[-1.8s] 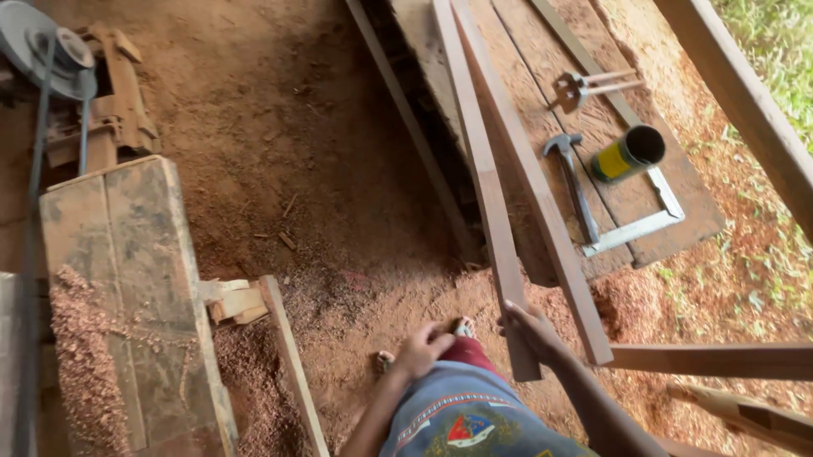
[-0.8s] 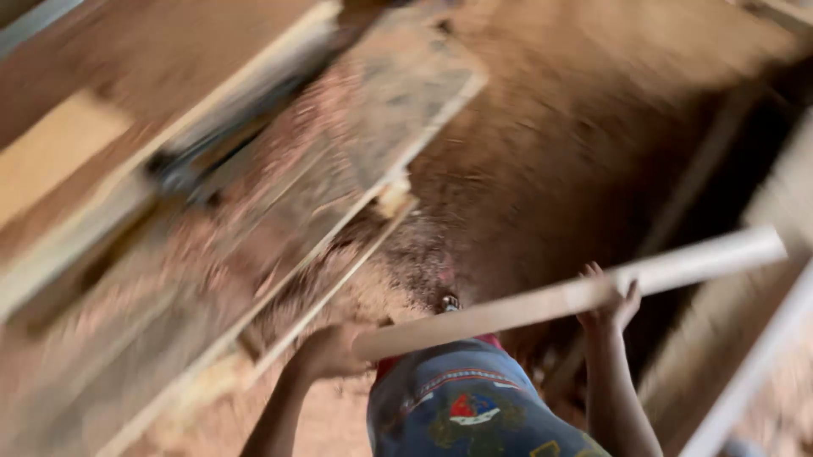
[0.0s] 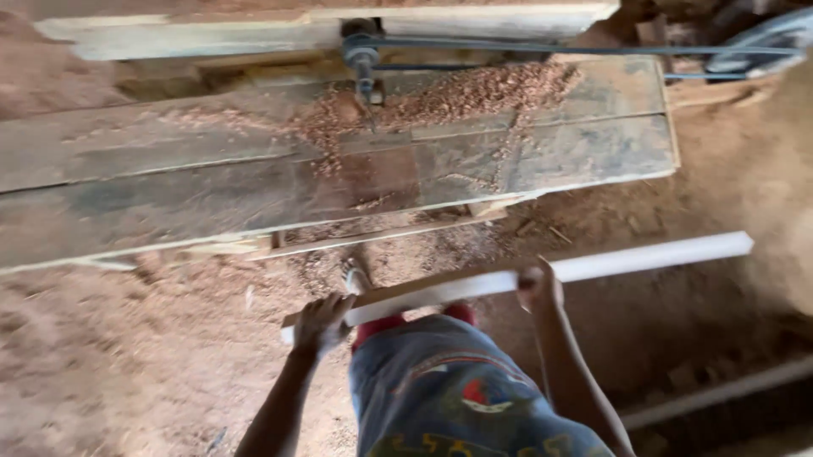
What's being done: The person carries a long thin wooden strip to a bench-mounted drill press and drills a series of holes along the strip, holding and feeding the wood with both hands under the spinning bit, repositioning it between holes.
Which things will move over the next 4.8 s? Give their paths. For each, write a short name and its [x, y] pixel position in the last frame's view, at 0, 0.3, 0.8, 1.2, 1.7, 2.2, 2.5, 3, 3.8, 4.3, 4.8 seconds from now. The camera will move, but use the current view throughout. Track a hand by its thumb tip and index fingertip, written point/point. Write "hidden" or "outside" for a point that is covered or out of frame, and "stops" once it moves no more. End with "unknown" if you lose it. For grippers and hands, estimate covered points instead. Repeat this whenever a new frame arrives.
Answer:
long thin wooden strip: [514, 278] [449, 241] [442, 221] [444, 200] [436, 132] [434, 124] [427, 117] [429, 120] [425, 106] stops
left hand: [348, 317]/[355, 298] [312, 320]/[312, 291] [300, 287]/[296, 269] [285, 258]/[283, 242] [276, 172]/[268, 153] [314, 177]/[283, 159] [304, 163]/[280, 164] [299, 164]/[276, 164] [312, 166]/[292, 124] [312, 161]/[289, 122] [310, 146]/[292, 117]
right hand: [541, 260]/[538, 263] [476, 215]/[483, 231] [477, 209]/[500, 223] [463, 200]/[488, 213] [439, 146]/[466, 150] [409, 129]/[424, 134] [406, 115]/[414, 129] [405, 113]/[416, 125] [410, 97]/[405, 116] [414, 97]/[407, 115] [411, 90]/[410, 109]

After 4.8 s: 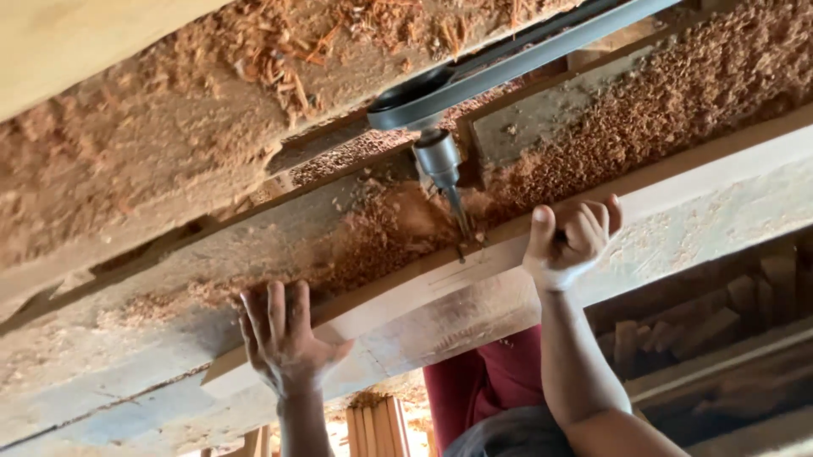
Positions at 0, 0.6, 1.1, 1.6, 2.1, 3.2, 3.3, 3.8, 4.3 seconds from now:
long thin wooden strip: [584, 216] [586, 250] [585, 277] [580, 240] [581, 227] [582, 217] [581, 215] [582, 212] [576, 256]
left hand: [358, 335]/[295, 280] [365, 346]/[319, 303] [371, 344]/[330, 308] [370, 344]/[322, 291] [368, 337]/[323, 282] [366, 329]/[317, 280] [366, 328]/[318, 278] [363, 323]/[315, 278] [368, 343]/[328, 295]
right hand: [546, 204]/[542, 236] [512, 241]/[527, 251] [532, 273]/[538, 284] [534, 236]/[536, 256] [567, 231]/[540, 253] [571, 225]/[543, 244] [567, 223]/[543, 241] [557, 210]/[545, 241] [527, 246]/[549, 239]

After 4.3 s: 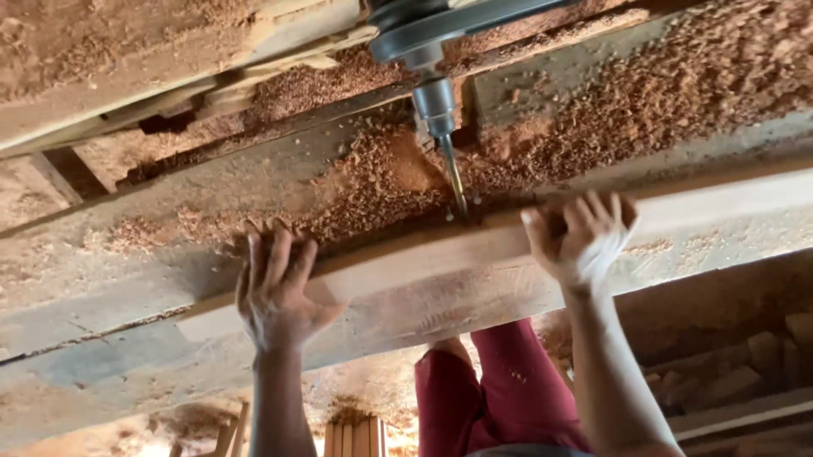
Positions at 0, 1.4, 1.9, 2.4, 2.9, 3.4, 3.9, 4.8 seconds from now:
long thin wooden strip: [578, 222] [578, 175] [578, 195] [574, 185] [578, 197] [579, 186] [577, 209] [587, 257]
left hand: [349, 295]/[316, 237] [351, 291]/[312, 230] [346, 294]/[313, 239] [342, 289]/[308, 242] [340, 286]/[306, 286] [333, 286]/[299, 264] [353, 297]/[307, 278] [366, 322]/[333, 319]
right hand: [527, 210]/[552, 212] [533, 164]/[550, 188] [536, 184]/[551, 210] [532, 169]/[546, 193] [531, 184]/[545, 206] [526, 170]/[542, 193] [529, 202]/[548, 207] [495, 269]/[524, 235]

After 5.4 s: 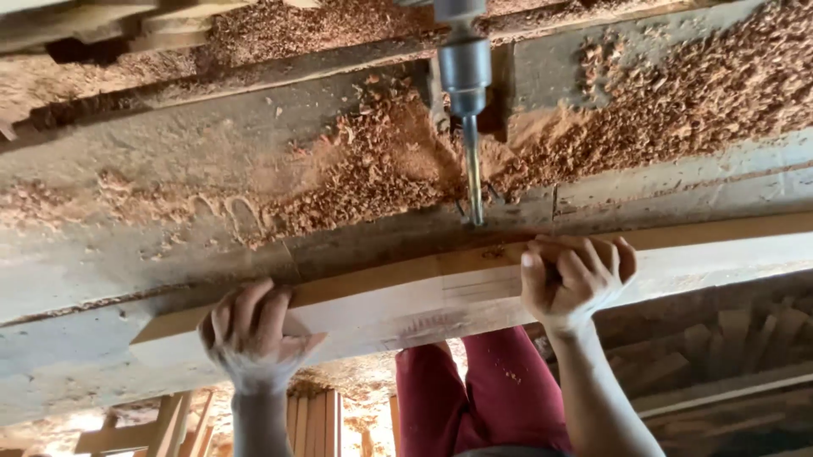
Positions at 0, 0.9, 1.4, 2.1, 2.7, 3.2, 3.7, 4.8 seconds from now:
long thin wooden strip: [612, 258] [621, 206] [631, 190] [626, 184] [620, 201] [624, 198] [609, 183] [626, 187]
left hand: [325, 326]/[280, 299] [324, 297]/[276, 268] [325, 293]/[270, 279] [318, 282]/[265, 271] [324, 273]/[265, 266] [323, 300]/[270, 290] [307, 284]/[256, 277] [323, 292]/[269, 290]
right hand: [534, 248]/[533, 259] [568, 184]/[555, 232] [569, 162]/[562, 215] [571, 152]/[559, 206] [552, 178]/[562, 198] [549, 187]/[544, 213] [545, 168]/[541, 193] [549, 180]/[543, 199]

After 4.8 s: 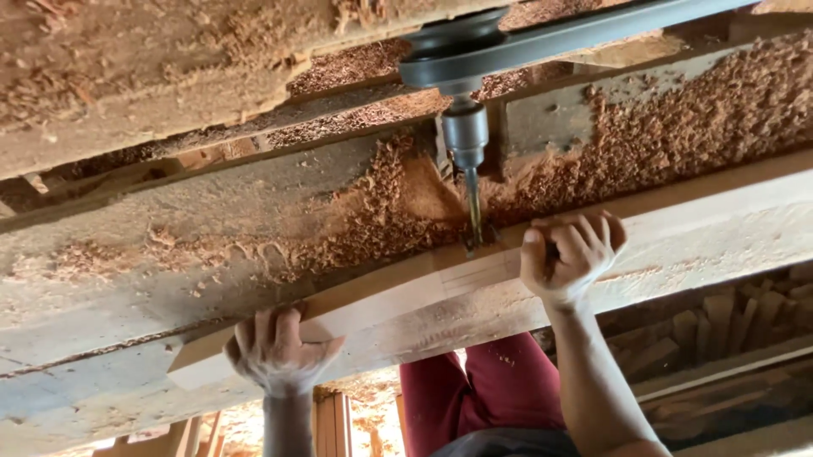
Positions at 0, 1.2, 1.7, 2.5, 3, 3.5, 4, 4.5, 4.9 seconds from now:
long thin wooden strip: [603, 227] [617, 223] [606, 222] [608, 297] [614, 283] [616, 251] [616, 243] [622, 236] [618, 234]
left hand: [344, 324]/[294, 323] [338, 314]/[294, 319] [326, 305]/[278, 319] [379, 357]/[332, 371] [333, 357]/[288, 366] [324, 339]/[272, 313] [321, 334]/[271, 312] [317, 330]/[264, 325] [313, 333]/[264, 331]
right hand: [539, 224]/[534, 237] [546, 221]/[539, 235] [532, 220]/[529, 233] [494, 324]/[482, 306] [529, 295]/[517, 277] [529, 251]/[526, 259] [547, 241]/[523, 253] [553, 218]/[538, 257] [550, 214]/[536, 249]

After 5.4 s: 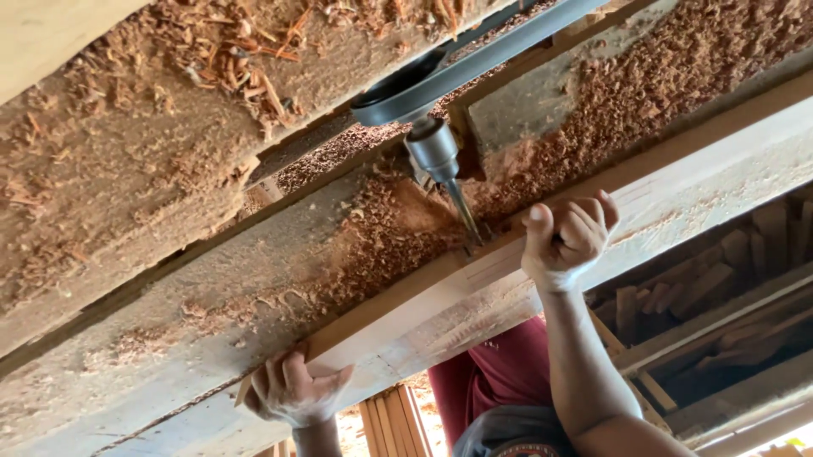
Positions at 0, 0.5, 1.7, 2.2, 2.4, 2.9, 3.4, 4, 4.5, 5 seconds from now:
long thin wooden strip: [612, 199] [610, 191] [613, 215] [600, 203] [594, 200] [605, 208] [603, 202] [613, 196] [611, 200] [604, 203]
left hand: [348, 358]/[305, 367] [345, 355]/[302, 364] [357, 369]/[313, 378] [354, 360]/[310, 377] [349, 361]/[307, 379] [354, 354]/[321, 384] [356, 356]/[312, 372] [355, 360]/[308, 369] [340, 360]/[292, 363] [338, 358]/[291, 361]
right hand: [535, 203]/[534, 238] [537, 194]/[534, 231] [565, 215]/[573, 231] [557, 202]/[565, 213] [550, 197]/[566, 213] [557, 222]/[566, 214] [557, 215]/[566, 203] [555, 206]/[568, 204] [556, 210]/[569, 215] [547, 214]/[562, 212]

